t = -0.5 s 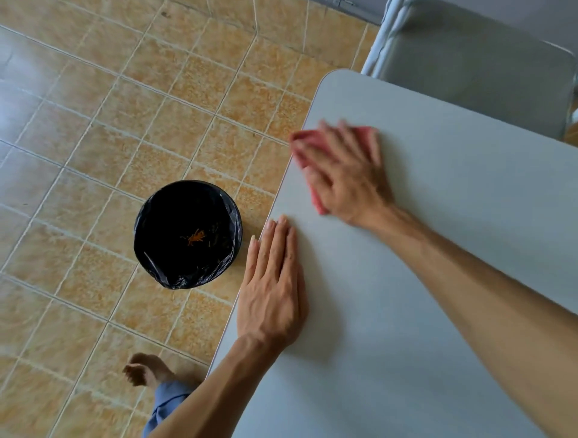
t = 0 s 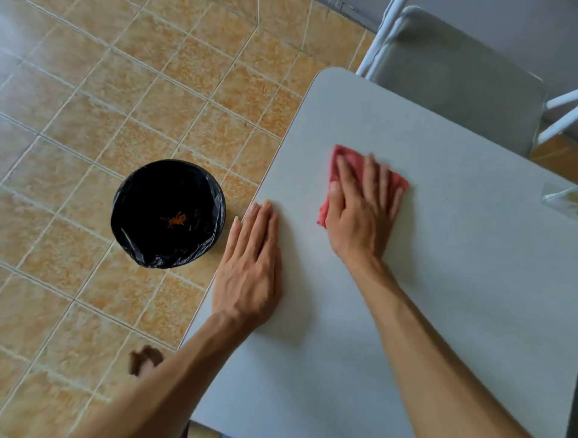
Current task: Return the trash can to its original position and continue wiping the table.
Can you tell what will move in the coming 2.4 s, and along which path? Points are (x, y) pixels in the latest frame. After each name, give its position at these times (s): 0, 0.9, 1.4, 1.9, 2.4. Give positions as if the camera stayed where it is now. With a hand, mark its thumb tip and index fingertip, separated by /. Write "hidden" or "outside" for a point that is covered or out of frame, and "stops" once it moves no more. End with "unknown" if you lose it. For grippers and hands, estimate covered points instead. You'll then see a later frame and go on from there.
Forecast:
pink cleaning cloth: (359, 185) (275, 266) (236, 322) (293, 298) (359, 414)
left hand: (273, 248)/(269, 211) (199, 353)/(200, 306) (208, 346)/(200, 304) (204, 349)/(201, 305) (242, 366)/(236, 321)
right hand: (340, 185)/(347, 162) (251, 275)/(262, 240) (224, 333)/(222, 293) (278, 311)/(285, 272) (357, 429)/(365, 394)

